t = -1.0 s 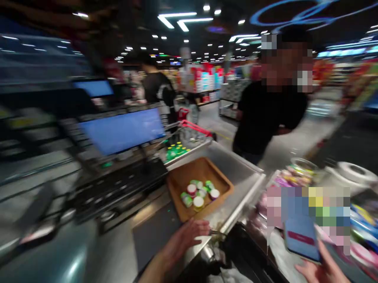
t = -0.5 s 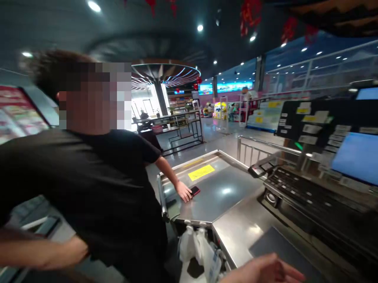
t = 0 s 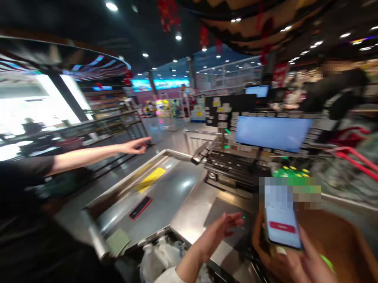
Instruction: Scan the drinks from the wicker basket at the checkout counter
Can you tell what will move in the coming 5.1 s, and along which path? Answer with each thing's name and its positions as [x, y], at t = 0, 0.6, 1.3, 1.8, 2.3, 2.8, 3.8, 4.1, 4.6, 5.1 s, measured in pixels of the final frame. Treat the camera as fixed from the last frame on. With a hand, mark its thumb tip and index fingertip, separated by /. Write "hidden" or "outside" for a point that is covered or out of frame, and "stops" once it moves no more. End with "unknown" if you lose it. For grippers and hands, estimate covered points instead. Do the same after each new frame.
smartphone with lit screen: [281, 215] outside hidden hidden outside outside hidden hidden hidden hidden
black handheld barcode scanner: hidden hidden hidden hidden hidden hidden [279, 267] [279, 267] [279, 267] [255, 247]
left hand: [226, 213]/[241, 217] outside outside outside [282, 268]/[277, 260] outside/[292, 278] outside outside [253, 264]/[266, 254] [230, 246]/[238, 232]
right hand: [295, 229]/[274, 220] outside unknown

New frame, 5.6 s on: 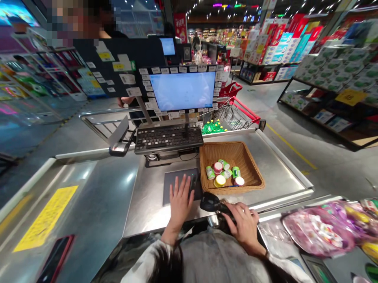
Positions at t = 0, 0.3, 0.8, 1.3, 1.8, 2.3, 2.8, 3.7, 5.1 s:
black handheld barcode scanner: [213, 204] [238, 181] [249, 170] [241, 166] [208, 170] [207, 177] [208, 174] [190, 190] [185, 192]
small yellow bottle: [220, 182] [220, 182] [214, 175] [206, 165] [178, 171] [177, 172] [177, 174] [173, 176] [169, 181]
left hand: [192, 192]/[190, 178] [216, 176]/[220, 165] [220, 178]/[222, 178] [203, 174]/[202, 162] [172, 177]/[175, 177] [177, 179]/[178, 173] [169, 177]/[170, 169] [172, 185]/[166, 175] [169, 188]/[161, 179]
right hand: [226, 214]/[225, 204] [248, 198]/[251, 190] [259, 186]/[261, 179] [249, 183]/[253, 176] [216, 188]/[222, 179] [215, 193]/[219, 181] [214, 190]/[211, 182] [189, 203]/[192, 196] [188, 202]/[190, 190]

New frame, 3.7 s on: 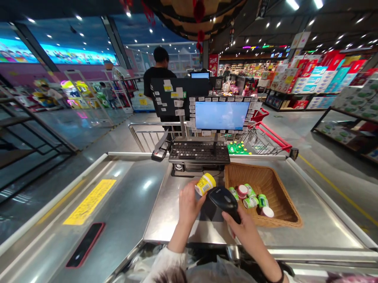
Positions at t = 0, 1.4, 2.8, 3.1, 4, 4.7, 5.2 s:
black handheld barcode scanner: [223, 200] [216, 201] [207, 198] [207, 196] [214, 197] [242, 198] [280, 207]
small yellow bottle: [205, 185] [201, 188] [171, 196] [172, 192] [175, 186] [171, 185] [171, 185]
left hand: [204, 193]/[200, 182] [200, 195]/[195, 184] [174, 199]/[167, 193] [172, 196]/[168, 191] [176, 192]/[173, 181] [214, 189]/[214, 176] [249, 192]/[255, 184]
right hand: [223, 212]/[223, 207] [219, 212]/[221, 202] [206, 207]/[211, 198] [206, 204]/[210, 196] [212, 206]/[218, 197] [241, 207]/[248, 198] [280, 216]/[285, 210]

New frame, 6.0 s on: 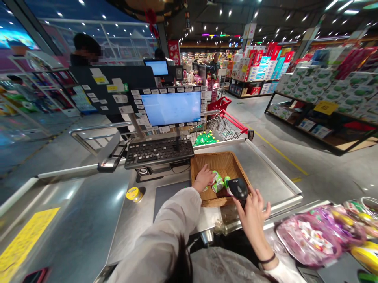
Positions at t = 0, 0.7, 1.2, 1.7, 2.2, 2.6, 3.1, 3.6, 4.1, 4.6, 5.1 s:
black handheld barcode scanner: [239, 189] [213, 193] [190, 202] [192, 202] [195, 201] [196, 201] [196, 202] [195, 204] [194, 207] [192, 211] [192, 212]
small pink bottle: [211, 181] [178, 178] [162, 190] [166, 188] [169, 188] [169, 195] [172, 192] [169, 192] [175, 201] [178, 195] [180, 195]
left hand: [211, 176]/[214, 176] [176, 186]/[172, 175] [153, 193]/[156, 185] [165, 200]/[168, 191] [167, 199]/[172, 191] [166, 195]/[170, 191] [166, 202]/[169, 188] [168, 198]/[170, 190] [174, 207]/[171, 196] [174, 205]/[176, 194] [175, 207]/[177, 195]
right hand: [238, 198]/[242, 193] [212, 205]/[217, 191] [191, 214]/[195, 197] [193, 214]/[197, 197] [196, 212]/[199, 195] [197, 213]/[201, 197] [197, 214]/[201, 198] [197, 215]/[200, 199] [195, 218]/[198, 202] [193, 222]/[195, 206] [193, 223]/[196, 207]

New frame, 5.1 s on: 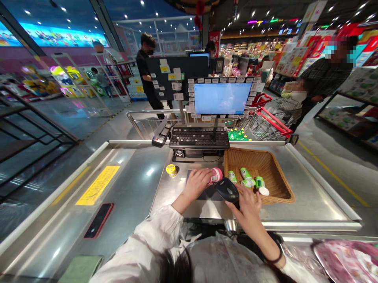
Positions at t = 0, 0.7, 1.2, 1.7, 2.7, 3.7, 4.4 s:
black handheld barcode scanner: [227, 191] [222, 190] [214, 188] [214, 187] [236, 187] [266, 181] [255, 180]
small pink bottle: [216, 175] [182, 178] [176, 180] [166, 182] stops
small green bottle: [232, 177] [232, 177] [232, 177] [232, 177] [232, 177] hidden [224, 171]
left hand: [211, 183]/[213, 174] [180, 180]/[177, 174] [176, 186]/[173, 179] [175, 190]/[173, 177] [211, 179]/[212, 166] [243, 176]/[241, 171] [225, 179]/[222, 161]
right hand: [229, 200]/[231, 189] [223, 200]/[226, 188] [215, 199]/[219, 186] [215, 196]/[219, 185] [236, 195]/[240, 189] [269, 188]/[270, 185] [256, 189]/[257, 178]

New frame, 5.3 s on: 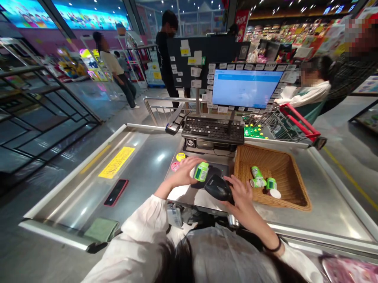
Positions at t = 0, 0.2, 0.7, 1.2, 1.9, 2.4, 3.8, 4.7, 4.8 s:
black handheld barcode scanner: [219, 188] [216, 186] [217, 187] [221, 186] [219, 187] [221, 186] [277, 181] [293, 184] [293, 184]
small green bottle: [201, 171] [202, 173] [203, 173] [191, 173] hidden hidden [178, 173] stops
left hand: [198, 179]/[206, 163] [198, 180]/[208, 165] [199, 181]/[209, 165] [191, 182]/[192, 166] [176, 185]/[180, 176] [181, 187]/[179, 174] [250, 176]/[255, 162] [259, 179]/[261, 179] [256, 179]/[259, 179]
right hand: [223, 198]/[220, 184] [220, 196]/[219, 184] [220, 196]/[220, 185] [223, 196]/[223, 185] [221, 197]/[222, 185] [222, 196]/[223, 184] [276, 188]/[280, 184] [294, 191]/[297, 189] [294, 191]/[297, 189]

